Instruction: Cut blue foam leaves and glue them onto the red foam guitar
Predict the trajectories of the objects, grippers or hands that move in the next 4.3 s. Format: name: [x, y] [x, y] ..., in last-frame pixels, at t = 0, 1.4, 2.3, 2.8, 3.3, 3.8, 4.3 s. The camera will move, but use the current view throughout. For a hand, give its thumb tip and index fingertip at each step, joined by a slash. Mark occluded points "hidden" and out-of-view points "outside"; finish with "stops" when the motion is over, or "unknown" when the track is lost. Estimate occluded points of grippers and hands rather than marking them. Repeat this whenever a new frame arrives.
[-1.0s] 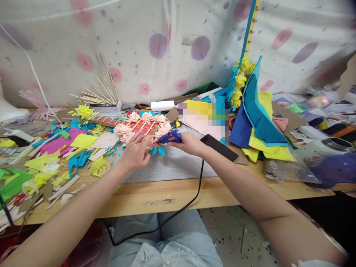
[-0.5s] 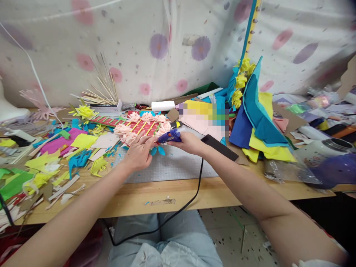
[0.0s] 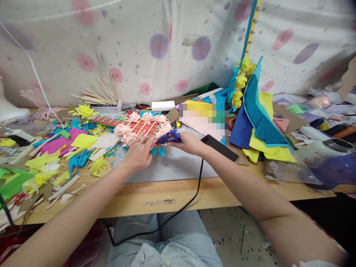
blue hot glue gun: [171, 136] [196, 130] [195, 132] [195, 132] [196, 133] [192, 135] [192, 135]
left hand: [148, 153]/[157, 138] [143, 148]/[154, 136] [117, 145]/[113, 139] [126, 148]/[118, 141] [121, 147]/[118, 140] [118, 142]/[118, 130] [123, 138]/[122, 124]
right hand: [167, 144]/[171, 142] [191, 133]/[193, 135] [192, 138]/[194, 137] [192, 138]/[194, 137] [192, 139]/[196, 135] [195, 133]/[200, 126] [147, 156]/[148, 146]

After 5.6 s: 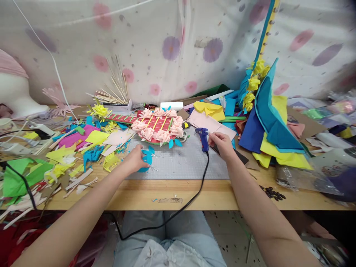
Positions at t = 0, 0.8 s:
left hand: [150, 166]/[144, 149] [143, 167]/[141, 160]
right hand: [208, 134]/[210, 143] [197, 140]/[202, 139]

